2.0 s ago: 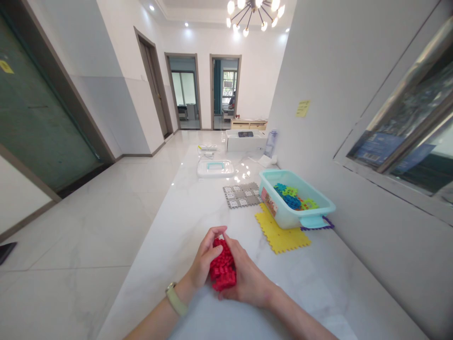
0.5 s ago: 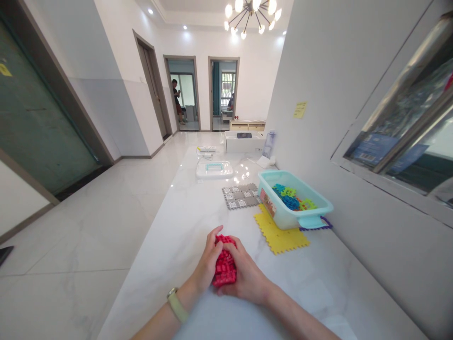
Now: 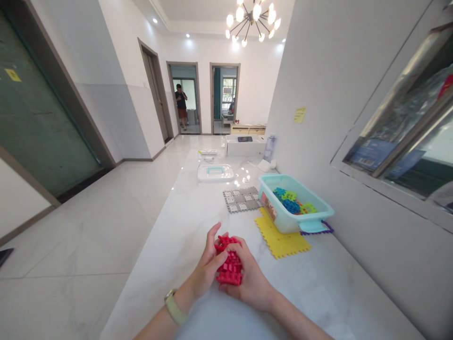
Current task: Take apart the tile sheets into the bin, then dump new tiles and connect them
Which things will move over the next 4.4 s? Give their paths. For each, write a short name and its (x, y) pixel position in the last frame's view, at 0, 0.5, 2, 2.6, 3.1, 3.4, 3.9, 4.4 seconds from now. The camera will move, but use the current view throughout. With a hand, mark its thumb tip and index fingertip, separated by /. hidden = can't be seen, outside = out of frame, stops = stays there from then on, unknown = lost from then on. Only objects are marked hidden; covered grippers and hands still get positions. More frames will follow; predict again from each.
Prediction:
red tile stack: (229, 262) (249, 235) (284, 190) stops
light blue plastic bin: (293, 205) (293, 205) (293, 205) (293, 205) (293, 223) (291, 198) stops
yellow tile sheet: (282, 237) (282, 237) (282, 237) (282, 237) (282, 288) (261, 296) (245, 290) (232, 284)
left hand: (225, 249)/(220, 225) (216, 240)/(212, 225) (228, 268)/(235, 249) (230, 276)/(242, 262) (274, 301)/(276, 278) (249, 311)/(254, 293) (218, 251)/(223, 236) (210, 236)/(215, 226)
right hand: (224, 288)/(223, 256) (241, 255)/(250, 227) (262, 275)/(267, 249) outside/(272, 307) (317, 248)/(306, 236) (307, 214)/(300, 205) (253, 258)/(251, 237) (235, 250)/(232, 242)

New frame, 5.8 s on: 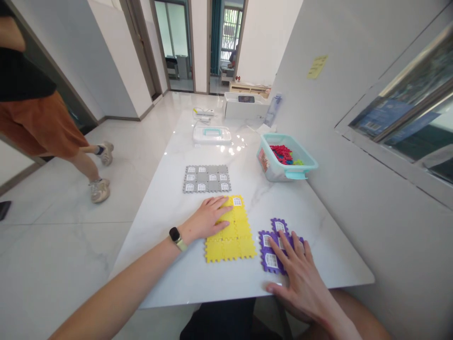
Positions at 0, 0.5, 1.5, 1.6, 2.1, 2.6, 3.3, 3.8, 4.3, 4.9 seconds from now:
purple window tile sheet: (281, 248) (291, 275) (224, 191) (225, 191) (229, 192) (228, 196) (224, 198) (224, 199) (228, 203) (235, 213)
left hand: (228, 223)/(234, 209) (229, 223)/(237, 215) (220, 192)/(220, 186) (220, 191)/(220, 186) (220, 187)/(222, 184) (217, 194)/(216, 195) (225, 192)/(219, 186) (225, 192)/(223, 188) (231, 196)/(228, 189) (237, 203)/(238, 200)
right hand: (268, 284)/(271, 240) (300, 295)/(285, 270) (230, 193)/(238, 179) (230, 194)/(238, 179) (232, 194)/(233, 184) (233, 196)/(230, 184) (231, 192)/(231, 188) (239, 188)/(235, 188) (232, 194)/(233, 185) (246, 184)/(243, 193)

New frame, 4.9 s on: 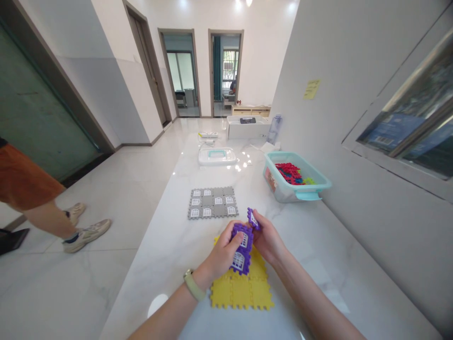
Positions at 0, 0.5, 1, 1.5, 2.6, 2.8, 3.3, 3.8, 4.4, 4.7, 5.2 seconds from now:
purple window tile sheet: (243, 246) (235, 244) (242, 227) (238, 229) (294, 154) (289, 173) stops
yellow tile sheet: (241, 279) (241, 279) (241, 279) (241, 279) (241, 279) (241, 279) (241, 279) (241, 279) (236, 266) (238, 257) (243, 233)
left hand: (244, 233)/(246, 228) (223, 219)/(230, 215) (244, 232)/(240, 222) (234, 225)/(231, 219) (217, 214)/(217, 211) (231, 229)/(233, 225) (240, 253)/(241, 235) (245, 270)/(235, 219) (242, 268)/(229, 211) (236, 240)/(223, 208) (232, 233)/(222, 212)
right hand: (253, 210)/(251, 220) (231, 229)/(231, 224) (244, 217)/(246, 218) (238, 228)/(240, 225) (286, 155)/(297, 143) (305, 161)/(317, 150) unknown

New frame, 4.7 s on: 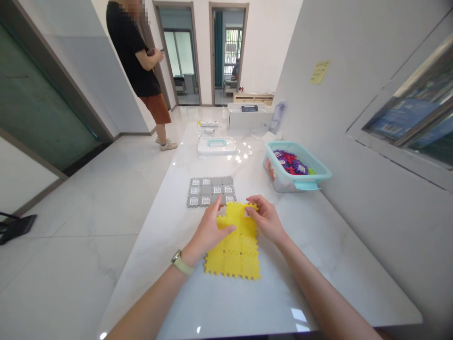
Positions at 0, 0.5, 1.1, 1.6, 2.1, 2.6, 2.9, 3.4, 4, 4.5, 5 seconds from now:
yellow tile sheet: (234, 242) (241, 220) (232, 210) (229, 211) (227, 214) (223, 220) (220, 222) (215, 223) (213, 220) (220, 224) (232, 231)
left hand: (233, 226)/(221, 196) (230, 220)/(221, 200) (214, 203)/(218, 197) (218, 208)/(224, 203) (205, 198)/(224, 197) (214, 206)/(213, 197) (215, 205)/(211, 196) (222, 212)/(211, 198) (213, 214)/(207, 196) (227, 222)/(227, 204) (245, 247)/(244, 217)
right hand: (247, 208)/(247, 202) (264, 194)/(267, 188) (251, 203)/(249, 196) (250, 203)/(248, 197) (240, 210)/(238, 203) (230, 218)/(227, 216) (228, 223)/(225, 222) (222, 238)/(215, 223) (221, 232)/(224, 208) (222, 229)/(221, 235) (231, 223)/(227, 239)

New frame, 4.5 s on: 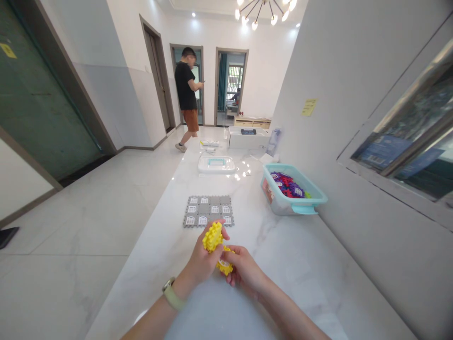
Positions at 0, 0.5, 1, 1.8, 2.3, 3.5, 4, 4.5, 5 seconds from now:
yellow tile sheet: (217, 246) (228, 256) (231, 259) (225, 248) (227, 253) (233, 245) (237, 241) stops
left hand: (224, 245)/(225, 225) (242, 275)/(241, 240) (241, 282)/(243, 246) (237, 270)/(233, 242) (237, 273)/(236, 232) (239, 266)/(227, 220) (246, 264)/(233, 223) (248, 265)/(235, 224) (239, 246)/(236, 239)
right hand: (218, 253)/(217, 260) (228, 246)/(223, 265) unknown

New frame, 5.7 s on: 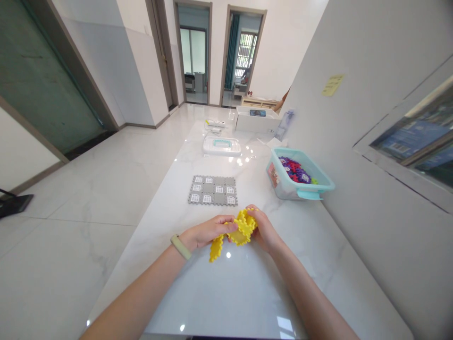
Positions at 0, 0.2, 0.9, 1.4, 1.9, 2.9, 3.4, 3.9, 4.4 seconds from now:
yellow tile sheet: (239, 230) (240, 231) (228, 224) (215, 219) (219, 220) (306, 163) (299, 162) (300, 179) (300, 179)
gray window tile sheet: (213, 190) (213, 190) (213, 190) (213, 190) (213, 190) (213, 190) (213, 190) (213, 190) (231, 212)
left hand: (242, 227)/(242, 232) (241, 226)/(244, 234) (228, 208)/(236, 217) (219, 200)/(225, 204) (222, 201)/(228, 209) (320, 147)/(315, 153) (319, 153)/(314, 156) (279, 171)/(277, 167) (219, 210)/(220, 206)
right hand: (247, 211)/(248, 215) (248, 210)/(249, 214) (251, 217)/(252, 219) (276, 196)/(273, 196) (317, 171)/(313, 170) (256, 223)/(250, 220) (259, 220)/(253, 217) (263, 217)/(256, 214) (265, 210)/(258, 209)

